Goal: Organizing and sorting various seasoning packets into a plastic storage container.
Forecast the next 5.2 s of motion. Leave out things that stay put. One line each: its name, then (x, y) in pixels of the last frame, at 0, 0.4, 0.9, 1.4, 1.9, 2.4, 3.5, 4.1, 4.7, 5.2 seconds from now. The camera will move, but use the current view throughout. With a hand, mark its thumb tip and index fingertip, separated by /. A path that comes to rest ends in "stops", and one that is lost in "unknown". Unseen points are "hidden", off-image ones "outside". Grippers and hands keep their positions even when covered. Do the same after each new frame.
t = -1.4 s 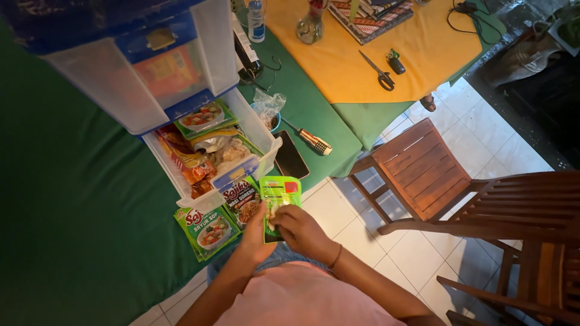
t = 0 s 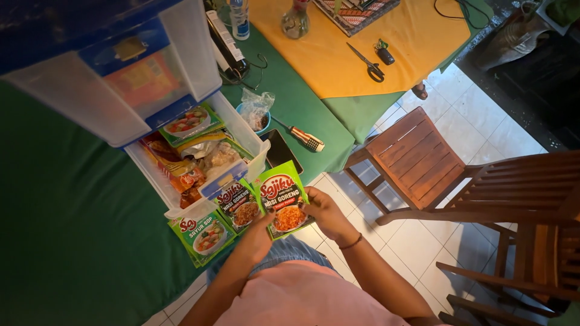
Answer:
green and black Sajiku Nasi Goreng packet: (282, 200) (279, 201) (283, 209) (277, 200) (277, 198) (278, 197) (277, 202) (284, 204) (278, 207) (273, 210)
crumpled white tissue: hidden (309, 192) (289, 203) (290, 204) (286, 203) (289, 197) (287, 203) (300, 193) (277, 207) (272, 205)
left hand: (271, 211)/(276, 200) (272, 213)/(277, 205) (274, 217)/(283, 211) (268, 208)/(277, 201) (270, 207)/(280, 199) (269, 206)/(279, 198) (269, 208)/(279, 201) (269, 206)/(281, 200) (271, 206)/(283, 201) (263, 205)/(278, 199)
right hand: (302, 207)/(295, 196) (309, 197)/(305, 189) (293, 208)/(289, 205) (293, 219)/(289, 214) (289, 218)/(286, 213) (292, 215)/(290, 211) (291, 206)/(288, 202) (306, 199)/(302, 194) (283, 208)/(280, 202) (282, 209)/(277, 206)

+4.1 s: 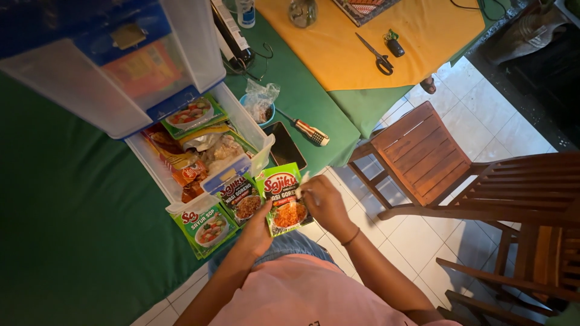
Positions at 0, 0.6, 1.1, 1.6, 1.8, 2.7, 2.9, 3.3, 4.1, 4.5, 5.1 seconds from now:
green and black Sajiku Nasi Goreng packet: (284, 199) (277, 201) (272, 205) (271, 207) (267, 200) (270, 203) (270, 203) (270, 204) (271, 206) (267, 203) (268, 202)
crumpled white tissue: (300, 188) (276, 202) (272, 200) (273, 200) (264, 211) (268, 209) (266, 216) (269, 213) (280, 199) (271, 218) (276, 209)
left hand: (268, 200)/(280, 195) (270, 200)/(283, 196) (263, 199)/(278, 194) (262, 198)/(277, 194) (258, 197)/(272, 194) (260, 198)/(277, 194) (256, 198)/(272, 194) (258, 198)/(274, 193) (256, 198)/(275, 192) (253, 197)/(270, 191) (252, 196)/(269, 189)
right hand: (306, 195)/(302, 190) (282, 203)/(279, 197) (281, 205)/(277, 202) (281, 205)/(276, 200) (274, 217)/(267, 211) (278, 212)/(272, 207) (279, 223)/(267, 217) (277, 218)/(270, 212) (284, 207)/(278, 202) (278, 222)/(271, 216) (279, 215)/(274, 209)

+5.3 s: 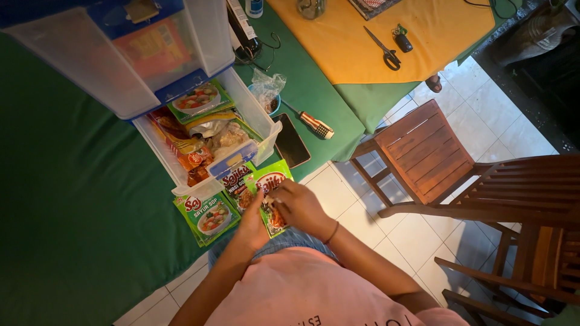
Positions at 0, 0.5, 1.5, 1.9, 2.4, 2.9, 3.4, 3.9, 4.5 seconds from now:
green and black Sajiku Nasi Goreng packet: (273, 197) (273, 199) (273, 201) (272, 200) (271, 199) (273, 198) (275, 198) (274, 200) (281, 206)
left hand: (259, 190)/(275, 184) (261, 191)/(278, 186) (258, 192)/(277, 186) (256, 189)/(274, 183) (255, 188)/(274, 183) (257, 189)/(276, 183) (261, 188)/(278, 184) (262, 189)/(279, 185) (266, 191)/(285, 191)

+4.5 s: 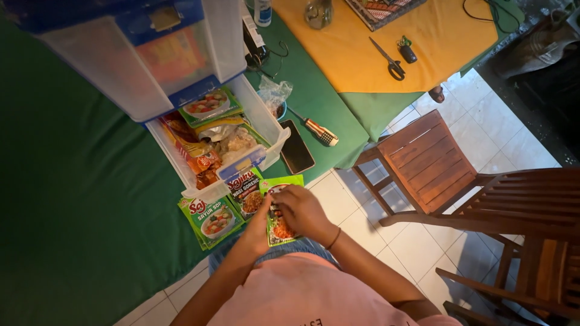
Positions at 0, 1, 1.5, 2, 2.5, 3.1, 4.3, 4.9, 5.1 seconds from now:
green and black Sajiku Nasi Goreng packet: (282, 210) (275, 204) (274, 205) (270, 199) (273, 199) (272, 199) (269, 202) (274, 198) (280, 187)
crumpled white tissue: (273, 192) (272, 209) (279, 211) (278, 212) (269, 217) (276, 211) (296, 198) hidden hidden
left hand: (267, 194)/(286, 195) (261, 192)/(281, 190) (257, 193)/(278, 189) (252, 192)/(274, 186) (261, 194)/(278, 194) (259, 192)/(276, 188) (256, 195)/(268, 189) (264, 196)/(274, 189) (271, 205)/(276, 197)
right hand: (281, 205)/(273, 198) (280, 212)/(274, 208) (288, 217)/(281, 211) (290, 216)/(279, 212) (283, 225)/(267, 213) (279, 215)/(278, 210) (298, 202)/(291, 197) (293, 207)/(288, 203) (297, 199)/(294, 200)

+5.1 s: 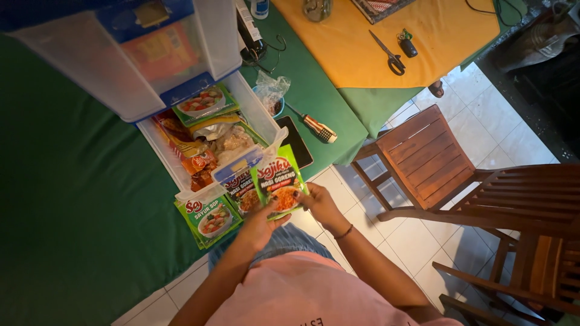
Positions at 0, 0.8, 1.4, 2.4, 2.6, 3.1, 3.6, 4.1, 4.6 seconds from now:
green and black Sajiku Nasi Goreng packet: (279, 182) (273, 181) (279, 193) (260, 182) (249, 191) (249, 191) (228, 198) stops
crumpled white tissue: hidden (272, 200) (273, 182) hidden hidden hidden (282, 176) (181, 103) hidden
green Sajiku Sayur Sop packet: (200, 101) (200, 101) (200, 101) (200, 101) (200, 101) (200, 101) (200, 101) (200, 101) (188, 103)
left hand: (271, 199)/(275, 191) (273, 208)/(273, 193) (277, 213)/(275, 197) (234, 212)/(215, 198) (207, 220)/(179, 210) (209, 225)/(182, 214) (218, 211)/(192, 194) (215, 220)/(189, 203) (247, 225)/(233, 203)
right hand: (296, 194)/(293, 194) (276, 204)/(271, 198) (283, 183)/(276, 178) (276, 179)/(271, 169) (265, 183)/(260, 172) (265, 183)/(265, 169) (291, 177)/(285, 177) (206, 134)/(179, 109) (174, 101)/(175, 93)

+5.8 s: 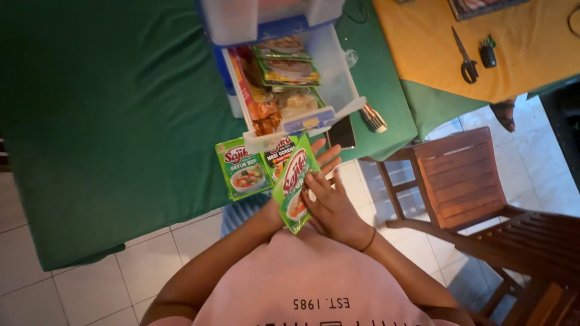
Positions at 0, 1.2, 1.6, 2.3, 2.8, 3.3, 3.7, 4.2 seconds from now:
crumpled white tissue: hidden hidden (300, 184) (309, 156) (305, 166) (300, 189) (309, 180) (311, 180)
green Sajiku Sayur Sop packet: (295, 184) (300, 169) (304, 174) (306, 185) (304, 181) (304, 173) (308, 173) (312, 163)
left hand: (297, 159)/(320, 140) (292, 148)/(324, 141) (310, 160)/(334, 158) (298, 158)/(333, 158) (299, 160)/(324, 167) (296, 152)/(329, 154) (296, 150)/(329, 153) (286, 152)/(306, 158)
right hand: (308, 216)/(304, 190) (318, 204)/(306, 183) (309, 191)/(302, 186) (312, 174)/(307, 165) (307, 184)/(301, 180) (303, 193)/(301, 186) (308, 190)/(312, 183) (314, 203)/(311, 180)

